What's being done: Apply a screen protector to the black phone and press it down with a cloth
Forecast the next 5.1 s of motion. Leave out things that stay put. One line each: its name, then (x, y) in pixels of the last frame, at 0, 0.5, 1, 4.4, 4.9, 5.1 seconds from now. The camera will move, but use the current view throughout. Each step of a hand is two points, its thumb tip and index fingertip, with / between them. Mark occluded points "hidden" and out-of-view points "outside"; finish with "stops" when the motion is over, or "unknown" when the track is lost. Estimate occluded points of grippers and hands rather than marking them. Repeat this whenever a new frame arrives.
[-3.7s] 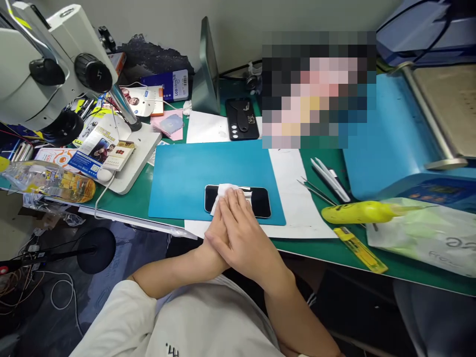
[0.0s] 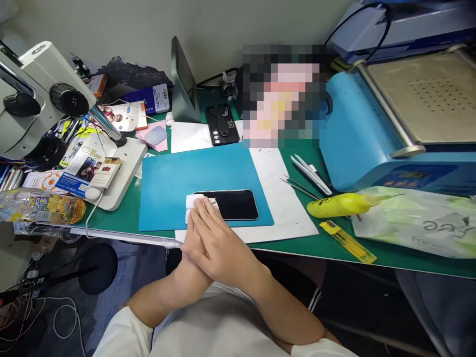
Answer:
white wiping cloth: (199, 207) (242, 202) (203, 200) (217, 197) (225, 203) (242, 197)
left hand: (199, 227)/(202, 211) (239, 213)/(233, 197) (198, 214)/(191, 192) unknown
right hand: (180, 248)/(188, 209) (223, 236)/(230, 197) (175, 241)/(188, 198) (198, 218)/(206, 189) (207, 241)/(211, 205) (224, 225)/(227, 194)

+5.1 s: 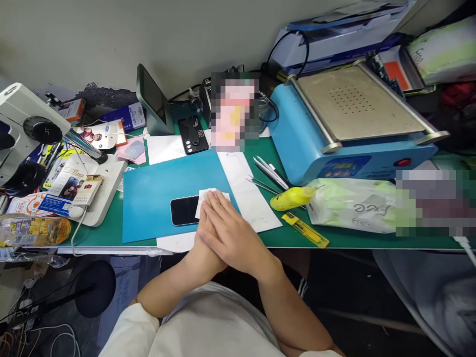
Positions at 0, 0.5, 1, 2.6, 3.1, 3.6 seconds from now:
white wiping cloth: (212, 202) (180, 210) (212, 204) (177, 217) (210, 201) (176, 218)
left hand: (226, 226)/(213, 199) (198, 240)/(200, 210) (198, 223)/(198, 205) (208, 227)/(187, 205) unknown
right hand: (197, 231)/(201, 201) (162, 248)/(168, 212) (196, 233)/(202, 201) (161, 261)/(166, 220) (197, 230)/(200, 197) (161, 261)/(166, 220)

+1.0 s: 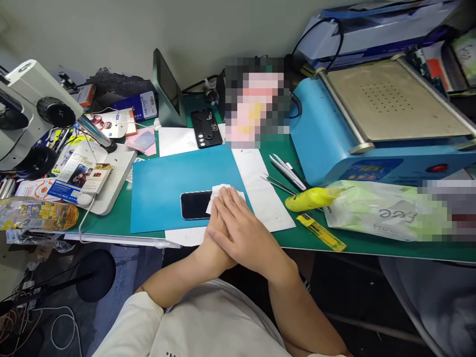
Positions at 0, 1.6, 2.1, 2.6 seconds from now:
white wiping cloth: (225, 198) (187, 209) (223, 195) (186, 210)
left hand: (209, 217)/(208, 199) (218, 222)/(199, 198) unknown
right hand: (207, 227)/(213, 195) (171, 252)/(176, 212) (208, 223)/(212, 191) (170, 252)/(175, 212)

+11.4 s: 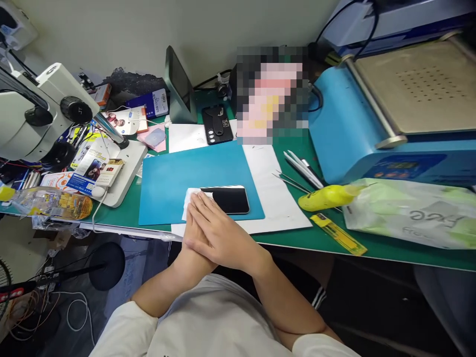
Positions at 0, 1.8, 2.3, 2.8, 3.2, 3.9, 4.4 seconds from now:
white wiping cloth: (197, 201) (200, 201) (234, 199) (228, 199) (242, 181) (224, 204) (219, 199)
left hand: (236, 234)/(229, 202) (205, 225)/(193, 200) (254, 236)/(246, 200) (237, 225)/(240, 201) (220, 217)/(226, 201) (219, 224)/(228, 208) (197, 216)/(207, 206)

